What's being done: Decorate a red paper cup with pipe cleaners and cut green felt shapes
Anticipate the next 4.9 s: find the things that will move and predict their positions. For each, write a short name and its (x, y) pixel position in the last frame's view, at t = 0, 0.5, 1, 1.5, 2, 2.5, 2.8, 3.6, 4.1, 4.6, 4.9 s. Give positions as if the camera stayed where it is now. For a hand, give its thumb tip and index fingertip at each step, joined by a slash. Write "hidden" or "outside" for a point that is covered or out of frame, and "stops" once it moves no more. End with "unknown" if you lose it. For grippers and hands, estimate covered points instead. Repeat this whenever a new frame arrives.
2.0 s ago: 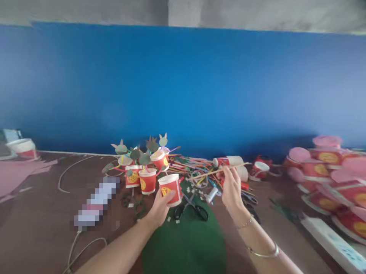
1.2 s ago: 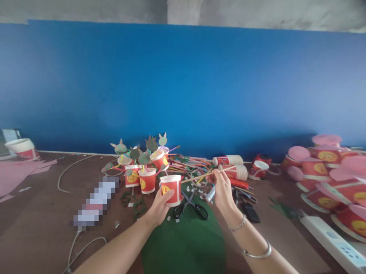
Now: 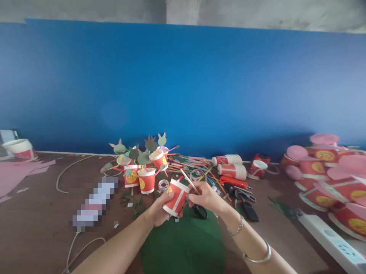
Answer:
red paper cup: (176, 198) (176, 200) (177, 201) (178, 201) (177, 201) (178, 202) (177, 200) (176, 197) (178, 190) (181, 193) (180, 193)
wooden stick: (197, 192) (200, 194) (198, 194) (200, 194) (202, 194) (201, 194) (200, 193) (203, 191) (193, 187) (181, 197) (186, 197)
left hand: (173, 192)/(184, 199) (174, 193)/(186, 200) (175, 194)/(186, 202) (176, 195)/(186, 203) (175, 194)/(186, 203) (175, 195)/(185, 203) (175, 194)/(186, 199) (177, 197)/(183, 192) (181, 199)/(174, 180) (180, 200)/(180, 183) (179, 200)/(180, 183)
right hand: (189, 197)/(187, 198) (191, 199)/(189, 199) (193, 201)/(190, 205) (192, 201)/(190, 207) (192, 203)/(187, 206) (188, 202)/(189, 206) (186, 199)/(187, 203) (191, 194)/(184, 185) (185, 195)/(183, 191) (186, 198)/(183, 204) (186, 198)/(185, 204)

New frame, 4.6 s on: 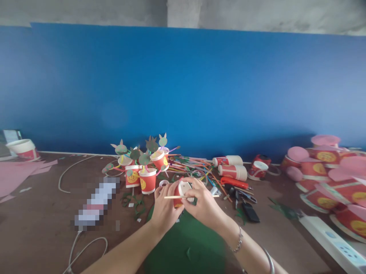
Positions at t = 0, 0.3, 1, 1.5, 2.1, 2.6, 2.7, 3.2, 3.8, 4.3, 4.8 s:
red paper cup: (181, 193) (181, 193) (182, 194) (181, 194) (177, 190) (180, 194) (180, 194) (183, 197) (185, 202) (189, 212) (183, 201)
wooden stick: (182, 197) (186, 197) (182, 200) (187, 197) (210, 228) (209, 228) (210, 228) (211, 230) (196, 221) (191, 218) (197, 180)
left hand: (181, 200)/(181, 183) (180, 200)/(180, 183) (178, 199)/(180, 183) (181, 200)/(179, 183) (177, 196)/(172, 180) (180, 200)/(177, 184) (180, 200)/(177, 184) (181, 206)/(180, 187) (183, 209)/(185, 191) (190, 228)/(192, 201) (187, 212)/(183, 190)
right hand: (186, 198)/(183, 204) (186, 198)/(186, 205) (186, 199)/(186, 207) (183, 197)/(182, 194) (190, 198)/(211, 215) (188, 201)/(207, 213) (188, 201)/(207, 213) (189, 203)/(208, 214) (187, 194)/(202, 205) (193, 179)/(194, 186) (194, 178)/(194, 186)

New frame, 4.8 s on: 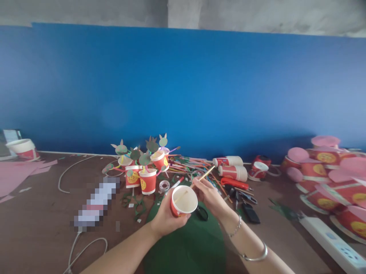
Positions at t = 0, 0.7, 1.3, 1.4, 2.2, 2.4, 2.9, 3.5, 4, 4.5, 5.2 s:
red paper cup: (184, 202) (183, 203) (178, 196) (179, 194) (171, 189) (171, 188) (171, 188) (171, 186) (171, 186) stops
wooden stick: (198, 181) (202, 180) (213, 175) (212, 174) (211, 187) (211, 190) (224, 203) stops
black-handled scissors: (200, 212) (200, 212) (200, 212) (200, 212) (200, 212) (200, 212) (187, 207) (194, 200) (178, 208) (178, 207) (192, 208)
left hand: (187, 213)/(183, 191) (188, 215)/(182, 192) (186, 205)/(179, 187) (185, 202)/(178, 186) (170, 187)/(175, 185) (167, 183)/(176, 187) (166, 181)/(177, 188) (168, 181)/(176, 183) stops
right hand: (194, 178)/(194, 187) (199, 174)/(199, 181) (210, 170)/(210, 174) (211, 169)/(210, 175) (202, 174)/(201, 177) (207, 185)/(203, 180) (195, 205)/(188, 194) (203, 205)/(194, 196) (192, 220)/(182, 198) (190, 217)/(180, 196) (186, 199)/(179, 195)

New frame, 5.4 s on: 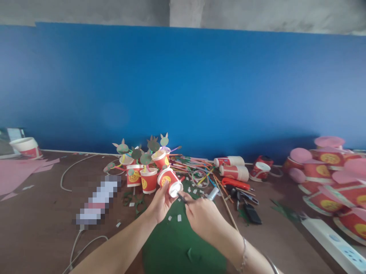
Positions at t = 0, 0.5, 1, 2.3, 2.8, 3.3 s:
right hand: (189, 210)/(181, 195) (191, 209)/(182, 195) (195, 215)/(182, 195) (195, 211)/(180, 192) (187, 191)/(178, 193) (183, 203)/(178, 204)

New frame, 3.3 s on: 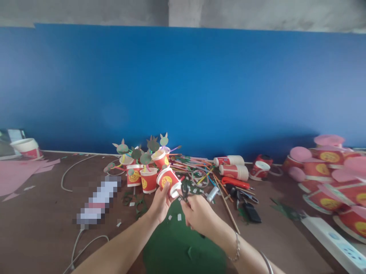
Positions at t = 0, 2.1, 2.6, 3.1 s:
red paper cup: (169, 183) (165, 182) (170, 190) (176, 192)
wooden stick: (226, 203) (226, 203) (232, 207) (221, 188)
black-handled scissors: (185, 199) (190, 194) (197, 215) (197, 215)
left hand: (170, 182)/(173, 181) (176, 188)/(171, 181) (177, 195)/(167, 185) (182, 197)/(172, 179)
right hand: (183, 203)/(178, 203) (196, 203)/(192, 197) (213, 195)/(210, 195) (215, 179)/(210, 180)

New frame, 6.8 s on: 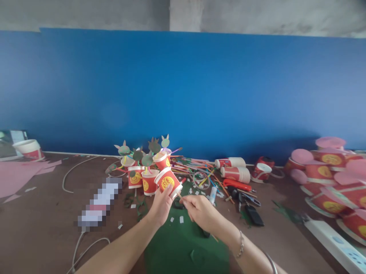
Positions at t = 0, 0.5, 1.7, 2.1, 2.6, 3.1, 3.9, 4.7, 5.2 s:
red paper cup: (168, 184) (172, 186) (173, 187) (175, 190) (174, 189) (171, 185) (178, 191) (174, 193) (175, 194)
wooden stick: (193, 212) (201, 220) (205, 228) (207, 227) (208, 211) (214, 198) (207, 194) (200, 199) (200, 199)
left hand: (171, 183)/(172, 180) (175, 188)/(175, 181) (175, 189)/(176, 182) (178, 192)/(178, 184) (175, 191)/(177, 183) (166, 180)/(177, 183) (184, 202)/(173, 180) (176, 199)/(171, 183) (176, 201)/(174, 186)
right hand: (186, 200)/(183, 210) (188, 206)/(188, 218) (190, 207)/(196, 223) (190, 208)/(194, 222) (217, 217)/(220, 226) (213, 199)/(213, 199) (208, 183)/(206, 187) (191, 173)/(187, 170) (195, 170)/(193, 170)

